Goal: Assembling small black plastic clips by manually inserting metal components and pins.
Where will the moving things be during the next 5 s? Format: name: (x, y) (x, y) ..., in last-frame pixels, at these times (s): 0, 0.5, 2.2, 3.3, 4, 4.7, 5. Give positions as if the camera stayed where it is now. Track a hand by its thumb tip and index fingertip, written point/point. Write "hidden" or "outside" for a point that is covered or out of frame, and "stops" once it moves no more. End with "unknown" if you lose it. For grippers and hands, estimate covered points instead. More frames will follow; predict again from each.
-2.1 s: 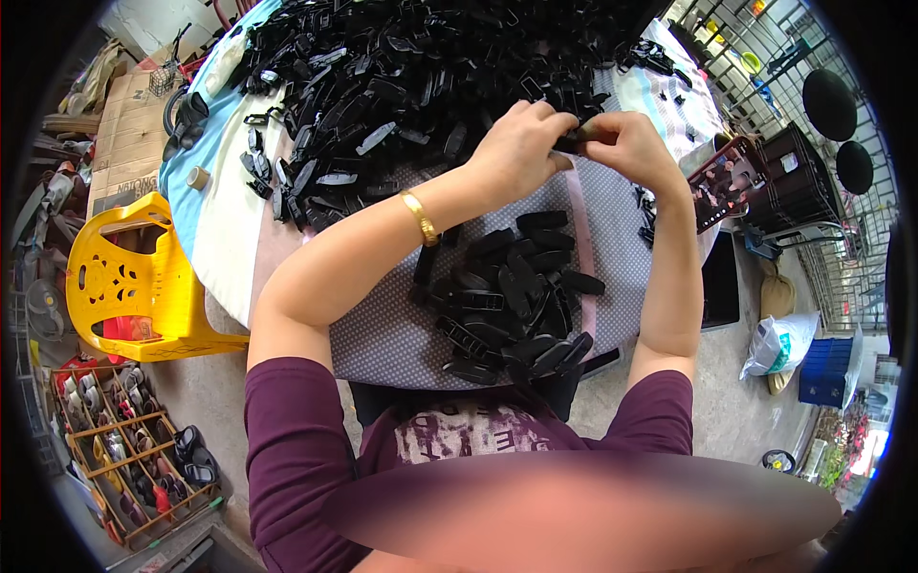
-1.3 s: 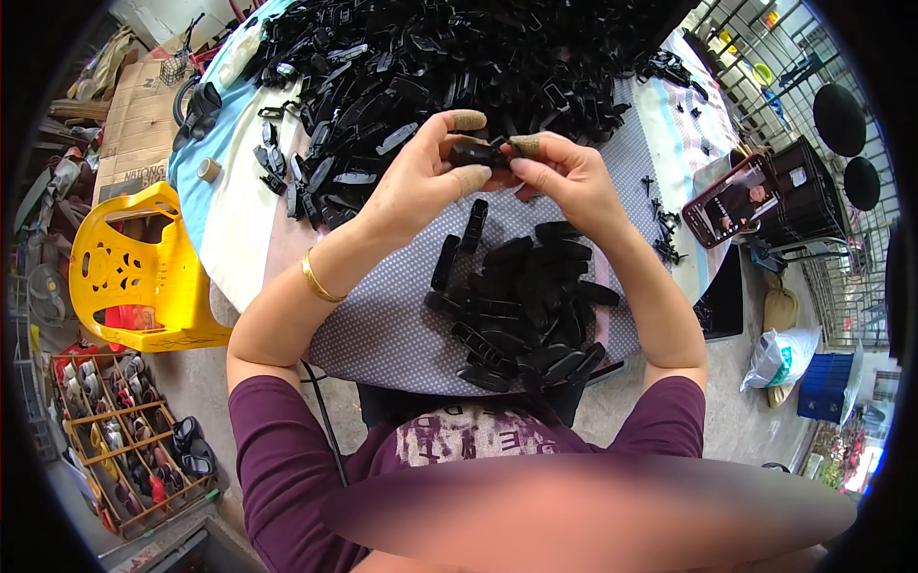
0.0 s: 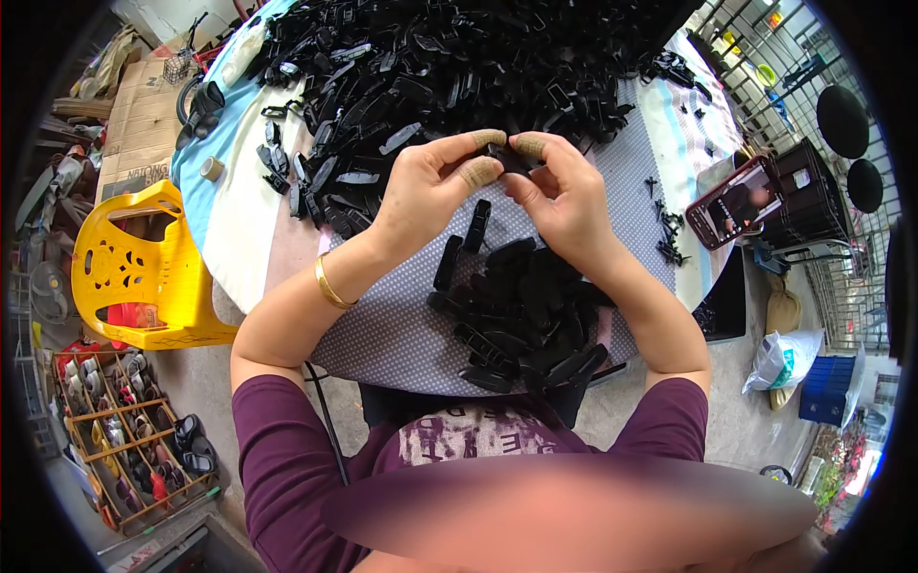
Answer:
black plastic clip: (508, 158) (512, 177) hidden hidden hidden hidden hidden
black plastic clip: hidden hidden (507, 151) (509, 150) (493, 188) (478, 267) (478, 267)
left hand: (494, 167)/(499, 137) (498, 186)/(504, 156) (489, 167)/(511, 141) (501, 168)/(507, 134) (512, 213)/(522, 175) (477, 149)/(476, 126) (478, 142)/(480, 113)
right hand: (509, 173)/(513, 151) (511, 205)/(508, 175) (531, 149)/(521, 135) (518, 163)/(517, 145) (540, 179)/(532, 163) (536, 140)/(561, 131) (562, 130)/(570, 123)

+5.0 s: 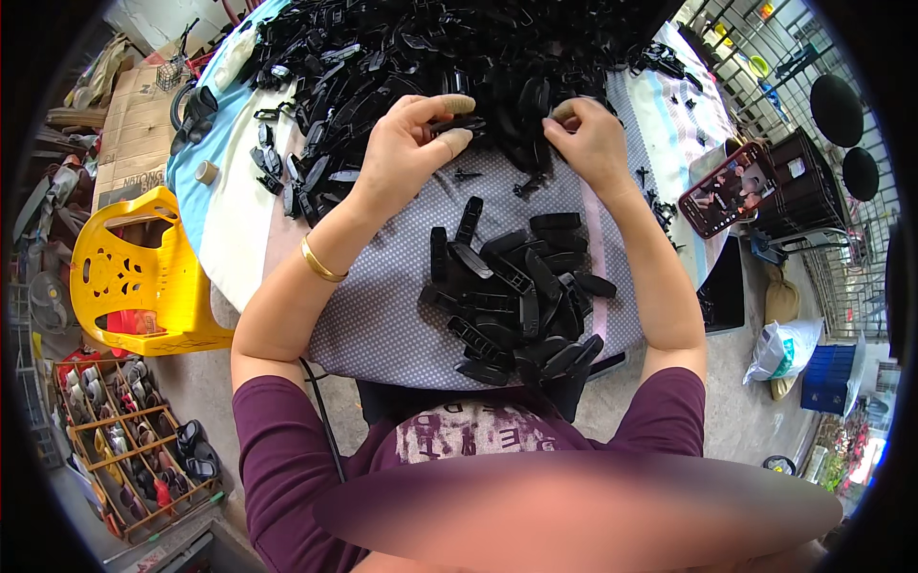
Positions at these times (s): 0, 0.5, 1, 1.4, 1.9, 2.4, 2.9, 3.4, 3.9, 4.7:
black plastic clip: (458, 126) (496, 147) (493, 137) (490, 132) (492, 155) (496, 171) (488, 173) hidden hidden hidden
left hand: (466, 137)/(467, 108) (476, 155)/(480, 115) (470, 150)/(475, 107) (468, 147)/(473, 104) (477, 160)/(491, 128) (488, 178)/(500, 157) (506, 193)/(509, 141) (518, 187)/(532, 170) (484, 140)/(492, 129) (487, 148)/(497, 123)
right hand: (550, 123)/(558, 116) (535, 152)/(516, 155) (530, 142)/(507, 145) (526, 143)/(505, 147) (498, 173)/(497, 133) (489, 193)/(493, 160) (497, 178)/(491, 150) (560, 158)/(566, 139) (536, 139)/(514, 127) (504, 157)/(505, 139)

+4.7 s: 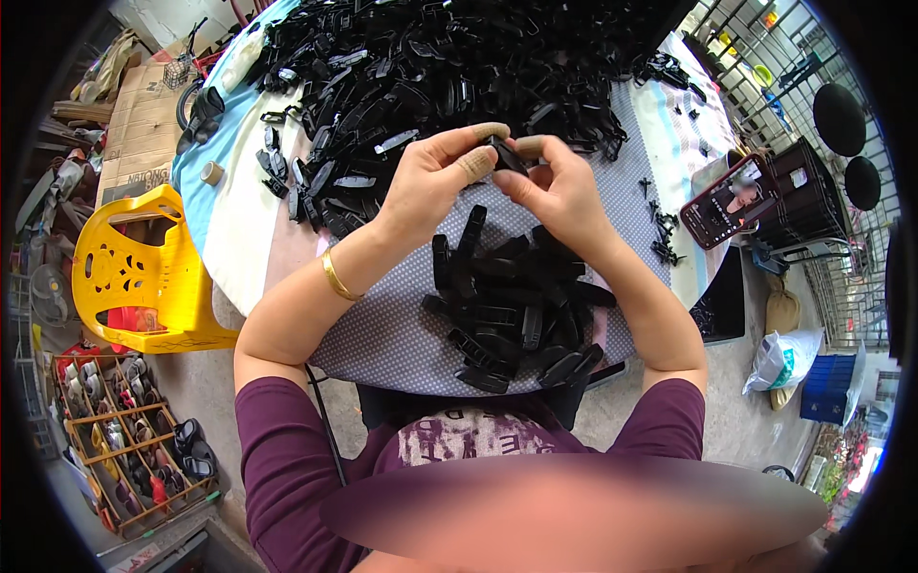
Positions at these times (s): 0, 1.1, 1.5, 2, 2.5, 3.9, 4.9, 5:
black plastic clip: hidden (565, 132) (512, 153) (511, 147) (511, 163) hidden hidden hidden
left hand: (493, 157)/(504, 133) (534, 164)/(552, 159) (495, 142)/(508, 137) (497, 146)/(508, 128) (502, 164)/(511, 142) (466, 139)/(472, 126) (493, 161)/(504, 136) (494, 152)/(504, 129)
right hand: (509, 167)/(511, 148) (582, 141)/(578, 125) (531, 151)/(520, 135) (515, 159)/(522, 145) (506, 196)/(510, 173) (532, 148)/(518, 138) (518, 161)/(520, 133) (513, 162)/(519, 134)

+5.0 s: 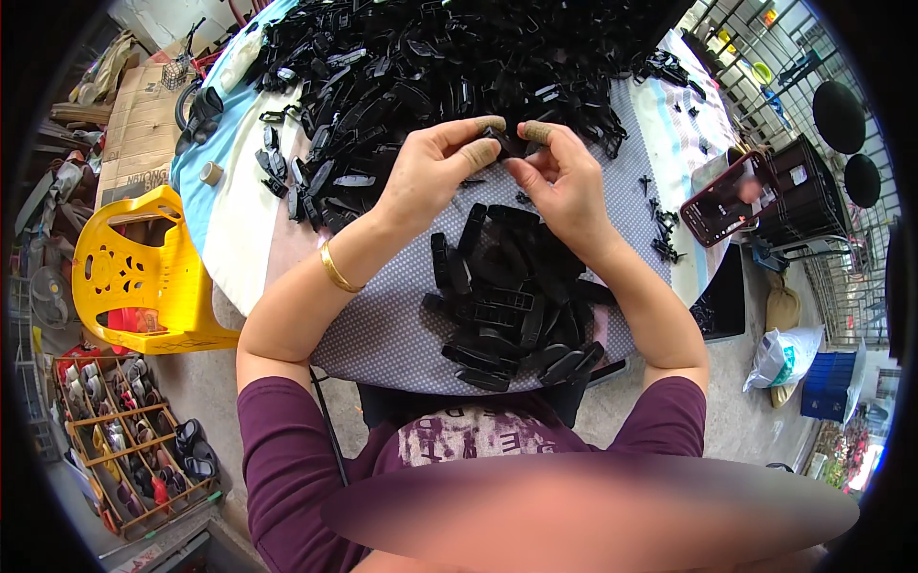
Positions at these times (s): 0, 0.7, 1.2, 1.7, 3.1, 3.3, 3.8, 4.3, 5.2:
black plastic clip: (506, 143) (483, 249) hidden hidden hidden hidden hidden hidden hidden
black plastic clip: hidden hidden hidden (508, 132) (511, 171) (512, 252) hidden hidden hidden
black plastic clip: hidden hidden hidden hidden hidden hidden (600, 124) (504, 145) (507, 143)
left hand: (494, 150)/(503, 127) (508, 283)/(524, 244) (528, 159)/(521, 143) (504, 150)/(501, 129) (507, 181)/(525, 150) (517, 280)/(544, 244) (529, 147)/(546, 137) (489, 134)/(498, 125) (491, 157)/(501, 126)
right hand: (513, 160)/(518, 132) (568, 139)/(547, 117) (552, 131)/(545, 115) (544, 131)/(544, 108) (538, 159)/(532, 142) (602, 126)/(617, 114) (602, 138)/(612, 129) (518, 166)/(519, 144) (515, 162)/(519, 136)

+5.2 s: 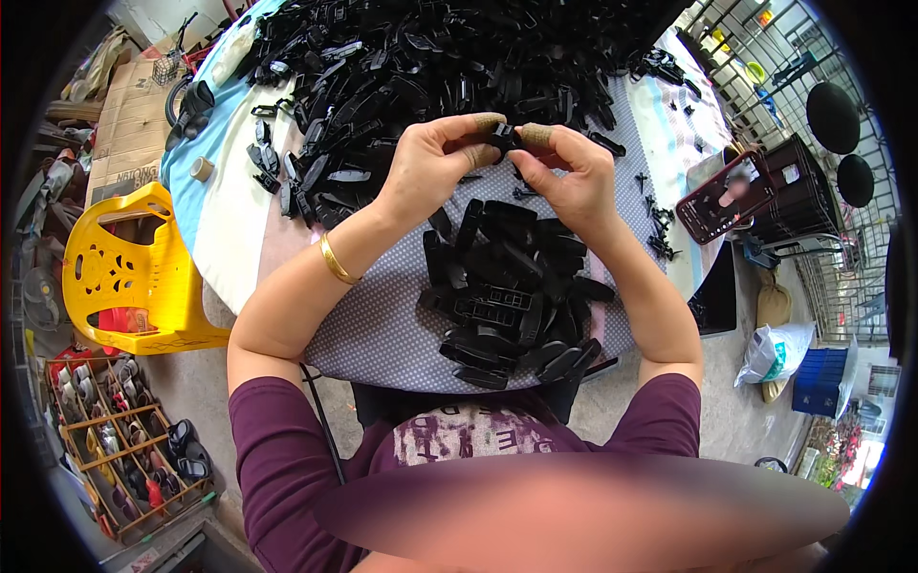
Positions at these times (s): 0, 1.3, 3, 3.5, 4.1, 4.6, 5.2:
black plastic clip: (608, 143) (598, 141) (509, 156) hidden hidden hidden hidden
black plastic clip: hidden hidden hidden hidden (538, 120) (507, 135) hidden
left hand: (488, 152)/(499, 122) (517, 188)/(544, 176) (495, 151)/(510, 129) (512, 187)/(525, 168) (519, 116)/(519, 107) (475, 141)/(506, 120) (498, 147)/(502, 114)
right hand: (513, 158)/(517, 132) (612, 152)/(609, 138) (499, 183)/(507, 152) (529, 166)/(541, 142) (559, 132)/(554, 98) (527, 157)/(522, 124) (512, 163)/(516, 134)

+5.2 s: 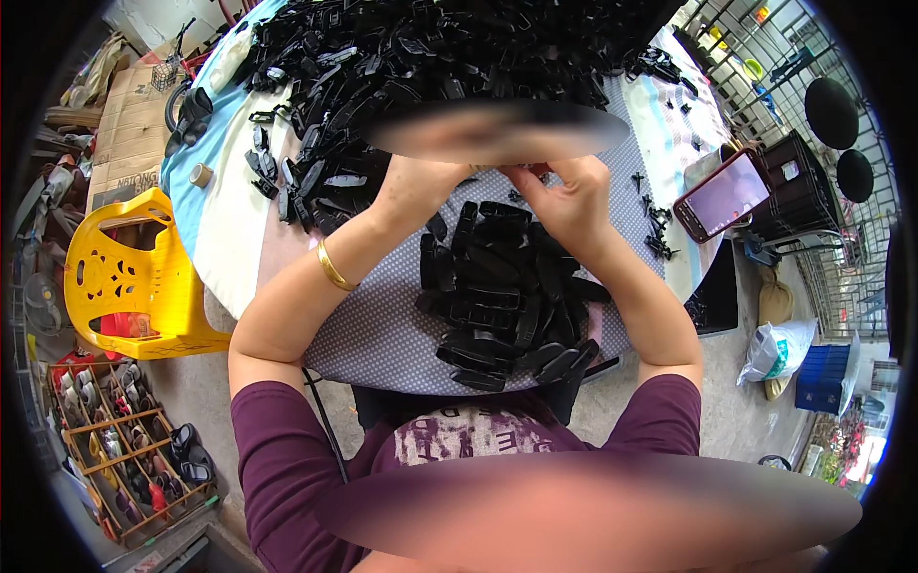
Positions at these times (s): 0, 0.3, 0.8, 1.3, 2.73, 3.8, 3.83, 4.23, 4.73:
black plastic clip: hidden hidden hidden hidden (507, 150) (495, 227) (504, 245) hidden hidden
black plastic clip piece: hidden hidden hidden hidden hidden hidden hidden (555, 112) (512, 142)
left hand: (493, 150)/(497, 116) (490, 151)/(503, 126) (514, 228)/(531, 182) (504, 164)/(505, 157) (483, 154)/(497, 121) (507, 238)/(531, 198) (510, 265)/(539, 224) (508, 172)/(510, 150) (413, 169)/(418, 144)
right hand: (508, 165)/(511, 136) (498, 174)/(501, 147) (554, 144)/(550, 123) (577, 114)/(577, 104) (520, 156)/(508, 188) (554, 143)/(544, 123) (566, 125)/(564, 109) (561, 116)/(559, 101) (512, 169)/(508, 125)

